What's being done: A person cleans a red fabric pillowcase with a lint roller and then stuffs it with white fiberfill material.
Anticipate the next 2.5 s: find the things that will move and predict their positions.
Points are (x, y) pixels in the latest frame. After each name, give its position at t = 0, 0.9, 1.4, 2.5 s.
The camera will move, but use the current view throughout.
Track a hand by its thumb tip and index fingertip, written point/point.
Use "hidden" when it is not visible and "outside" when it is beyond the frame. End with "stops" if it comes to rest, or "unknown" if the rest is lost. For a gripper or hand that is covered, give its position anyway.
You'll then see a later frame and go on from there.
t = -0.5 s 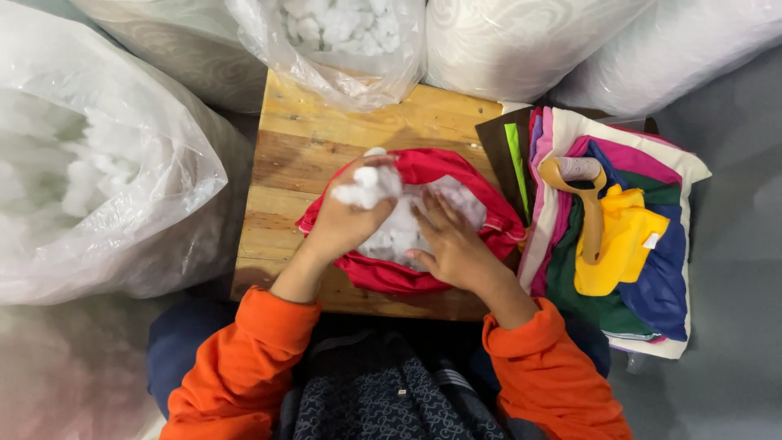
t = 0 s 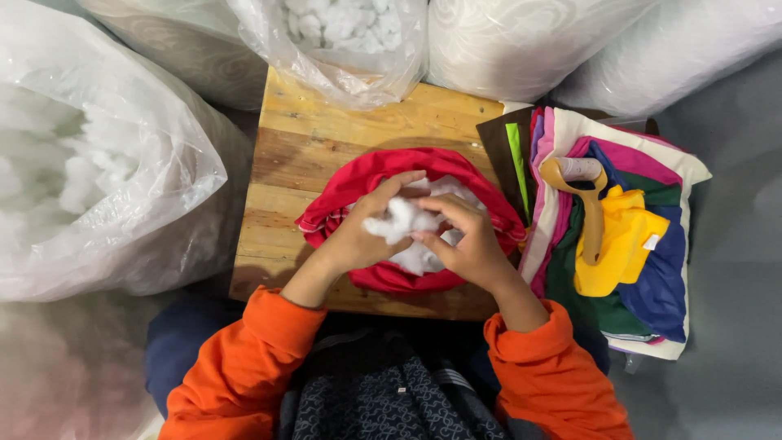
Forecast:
white fiberfill clump: (398, 220) (353, 183) (375, 201) (371, 196)
left hand: (421, 237)/(430, 170) (372, 204)/(380, 180) (397, 224)/(401, 190) (395, 215)/(404, 182)
right hand: (411, 235)/(414, 201) (465, 251)/(458, 209) (443, 201)/(432, 184) (446, 233)/(443, 202)

